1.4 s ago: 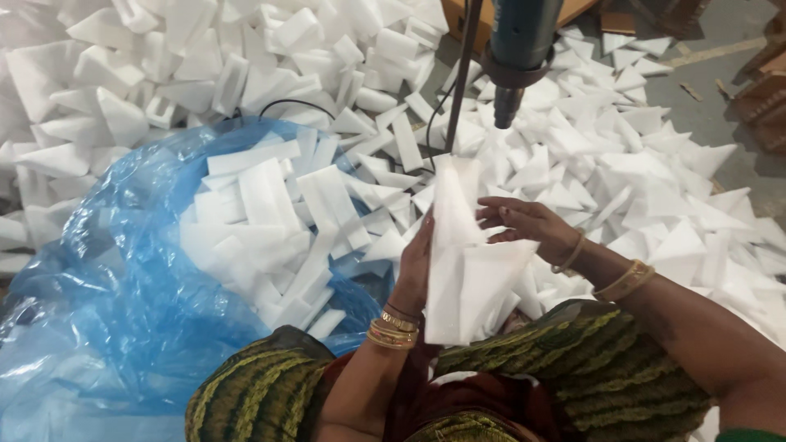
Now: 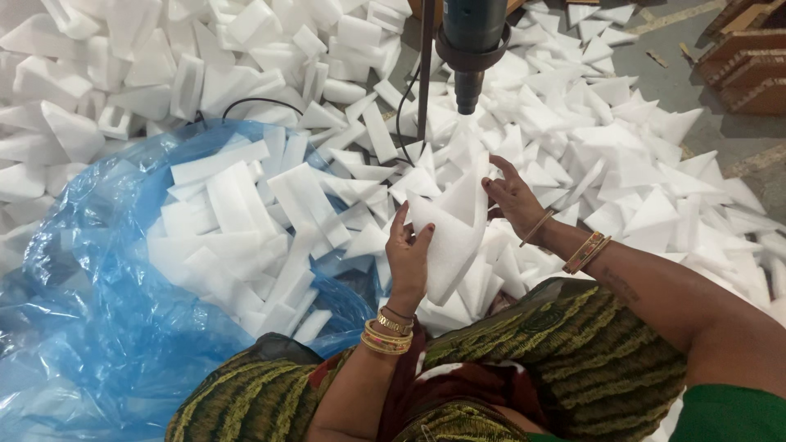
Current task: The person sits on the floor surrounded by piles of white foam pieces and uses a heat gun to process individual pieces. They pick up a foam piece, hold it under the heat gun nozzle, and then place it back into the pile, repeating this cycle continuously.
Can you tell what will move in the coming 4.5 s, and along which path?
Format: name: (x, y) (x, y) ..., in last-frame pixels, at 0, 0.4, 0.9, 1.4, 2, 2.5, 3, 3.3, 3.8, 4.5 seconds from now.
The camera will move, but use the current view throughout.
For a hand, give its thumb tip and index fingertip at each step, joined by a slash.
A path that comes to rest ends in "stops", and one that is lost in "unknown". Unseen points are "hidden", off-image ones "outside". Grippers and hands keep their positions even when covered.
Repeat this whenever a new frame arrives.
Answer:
white foam corner piece: (452, 233) (461, 246) (466, 237) (447, 159) (469, 235) (462, 258) (462, 260) (466, 259) (443, 242) (424, 237)
left hand: (433, 227)/(411, 199) (452, 235)/(438, 199) (462, 224)/(454, 188) (444, 132)/(440, 103) (461, 220)/(450, 185) (453, 250)/(444, 207) (457, 256)/(450, 214) (459, 256)/(458, 219) (425, 230)/(414, 197) (389, 218)/(399, 197)
right hand: (485, 179)/(486, 159) (475, 194)/(465, 178) (482, 186)/(469, 175) (470, 99)/(454, 102) (475, 183)/(456, 169) (468, 203)/(448, 186) (466, 205)/(444, 184) (471, 196)/(446, 175) (474, 186)/(449, 190) (458, 256)/(432, 232)

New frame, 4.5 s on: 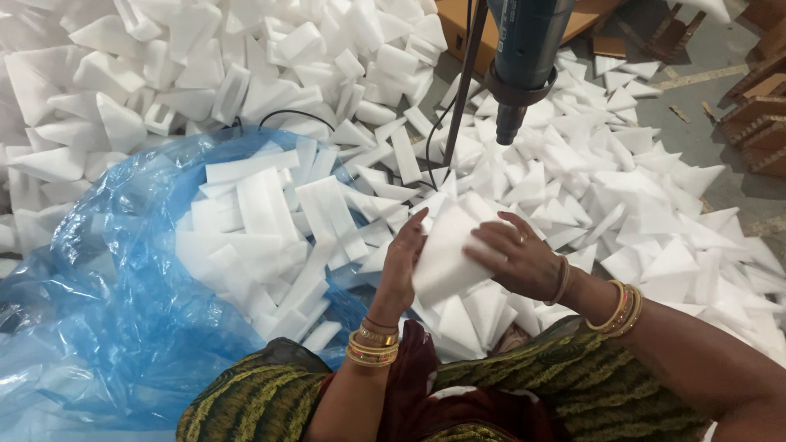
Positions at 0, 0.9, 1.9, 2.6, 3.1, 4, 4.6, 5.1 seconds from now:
white foam corner piece: (452, 252) (484, 267) (478, 181) (501, 274) (497, 290) (471, 272) (435, 295) hidden
left hand: (421, 230)/(430, 211) (477, 268)/(470, 227) (466, 162)/(471, 140) (481, 262)/(481, 224) (483, 271)/(481, 231) (471, 269)/(465, 223) (432, 293)/(444, 258) outside
right hand: (482, 275)/(462, 247) (502, 226)/(488, 210) (503, 138)/(486, 139) (503, 222)/(481, 202) (502, 215)/(474, 200) (495, 241)/(476, 207) (494, 251)/(483, 231) (504, 279)/(491, 258)

